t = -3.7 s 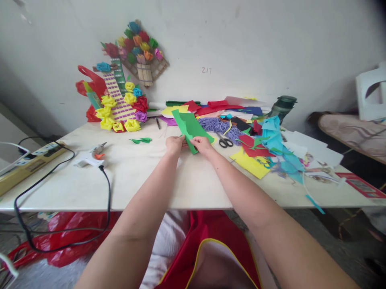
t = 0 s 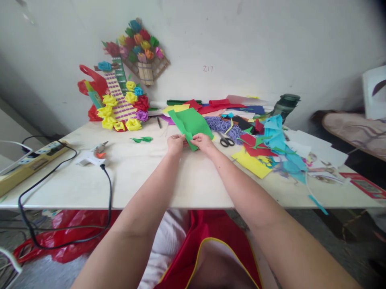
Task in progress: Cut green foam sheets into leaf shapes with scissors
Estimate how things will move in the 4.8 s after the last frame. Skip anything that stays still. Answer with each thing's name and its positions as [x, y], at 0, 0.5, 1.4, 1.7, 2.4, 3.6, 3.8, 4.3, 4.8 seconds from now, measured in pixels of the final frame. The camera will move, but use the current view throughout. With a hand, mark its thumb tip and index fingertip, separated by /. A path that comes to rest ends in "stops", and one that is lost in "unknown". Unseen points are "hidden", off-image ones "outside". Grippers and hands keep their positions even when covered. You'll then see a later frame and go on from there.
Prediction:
large green foam sheet: [191, 124] [191, 120] [184, 112] [185, 113] [189, 113] [191, 120] [191, 119] [196, 119] [197, 113]
left hand: [186, 135]/[184, 138] [190, 135]/[185, 138] [183, 130]/[179, 133] [184, 131]/[179, 133] [188, 130]/[186, 135] [171, 126]/[165, 126] [173, 126]/[170, 129] [181, 127]/[178, 130] [182, 129]/[180, 134]
right hand: [188, 141]/[193, 140] [187, 140]/[194, 140] [188, 132]/[191, 141] [188, 133]/[193, 140] [189, 133]/[190, 140] [201, 135]/[202, 140] [203, 130]/[204, 136] [200, 128]/[200, 135] [203, 125]/[203, 134]

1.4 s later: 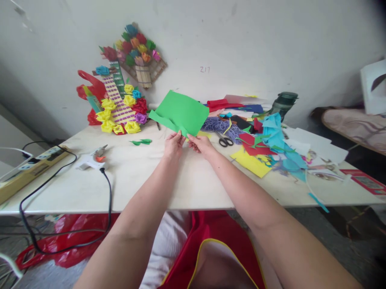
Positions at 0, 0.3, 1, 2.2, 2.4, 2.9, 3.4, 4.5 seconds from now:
large green foam sheet: [182, 113] [182, 115] [187, 114] [189, 121] [189, 120] [194, 120] [194, 114] [196, 118]
left hand: [181, 132]/[177, 134] [182, 132]/[178, 135] [186, 131]/[184, 136] [169, 127]/[164, 128] [171, 128]/[169, 131] [179, 129]/[176, 132] [180, 130]/[179, 136] [181, 132]/[177, 134]
right hand: [186, 134]/[189, 142] [187, 134]/[192, 141] [187, 135]/[189, 141] [199, 136]/[200, 141] [202, 131]/[202, 137] [199, 129]/[199, 136] [201, 126]/[201, 135] [201, 125]/[201, 134]

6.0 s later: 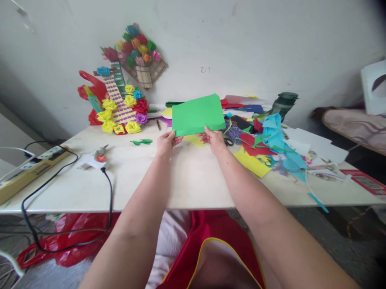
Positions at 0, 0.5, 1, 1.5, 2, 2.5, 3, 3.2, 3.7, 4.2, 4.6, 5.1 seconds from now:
left hand: [175, 131]/[176, 133] [179, 133]/[182, 134] [178, 132]/[179, 132] [176, 131]/[177, 132] [177, 132]/[179, 133] [179, 135]/[180, 133] [179, 131]/[180, 131] [181, 130]/[181, 131] [183, 128]/[183, 131] [188, 130]/[187, 134] stops
right hand: [203, 124]/[202, 134] [201, 124]/[200, 135] [200, 125]/[199, 133] [199, 126]/[198, 133] [198, 127]/[198, 135] [195, 130]/[195, 135] [197, 127]/[194, 135] stops

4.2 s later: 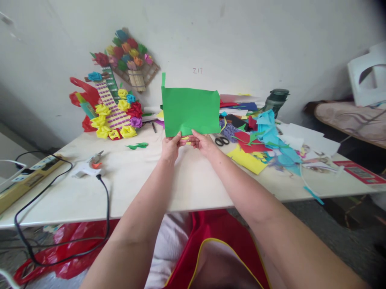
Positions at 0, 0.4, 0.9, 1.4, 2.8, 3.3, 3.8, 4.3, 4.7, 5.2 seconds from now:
large green foam sheet: [191, 112] [191, 112] [192, 112] [194, 118] [195, 111] [197, 113] [193, 117] [193, 111] [190, 118] [183, 118]
right hand: [191, 129]/[189, 137] [191, 129]/[189, 136] [192, 128]/[191, 136] [192, 130]/[193, 137] [189, 133]/[191, 140] [187, 135]/[191, 142] [192, 130]/[194, 138] [192, 128]/[193, 139] [197, 128]/[198, 136] [196, 126]/[197, 135]

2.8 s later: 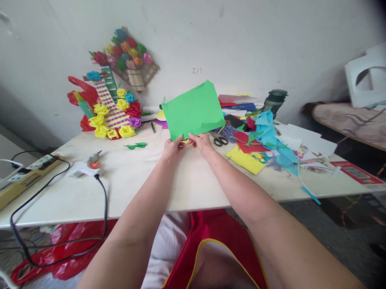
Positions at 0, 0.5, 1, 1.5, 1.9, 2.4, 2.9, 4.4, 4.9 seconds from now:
large green foam sheet: [194, 111] [196, 113] [192, 117] [192, 111] [188, 118] [182, 118] [175, 117] [163, 120] [164, 126]
right hand: [188, 133]/[189, 140] [186, 135]/[190, 142] [191, 131]/[193, 138] [191, 129]/[192, 139] [196, 128]/[197, 136] [195, 126]/[196, 135] [191, 129]/[192, 138] [209, 133]/[209, 135] [220, 140]/[221, 137]

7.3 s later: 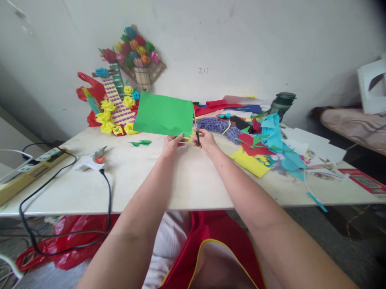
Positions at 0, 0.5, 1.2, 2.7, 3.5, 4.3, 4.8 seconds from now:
large green foam sheet: [165, 115] [156, 123] [158, 125] [158, 125] [159, 125] [165, 125] [170, 124]
black-handled scissors: [197, 133] [194, 139] [191, 141] [190, 140] [191, 140] [194, 141] [195, 142]
left hand: [186, 133]/[184, 136] [177, 130]/[177, 133] [177, 132]/[178, 133] stops
right hand: [190, 133]/[194, 131] [191, 135]/[192, 140] [189, 138]/[189, 144] [188, 139]/[188, 145] [188, 141]/[189, 145] [192, 141]/[192, 146] [193, 143]/[193, 147]

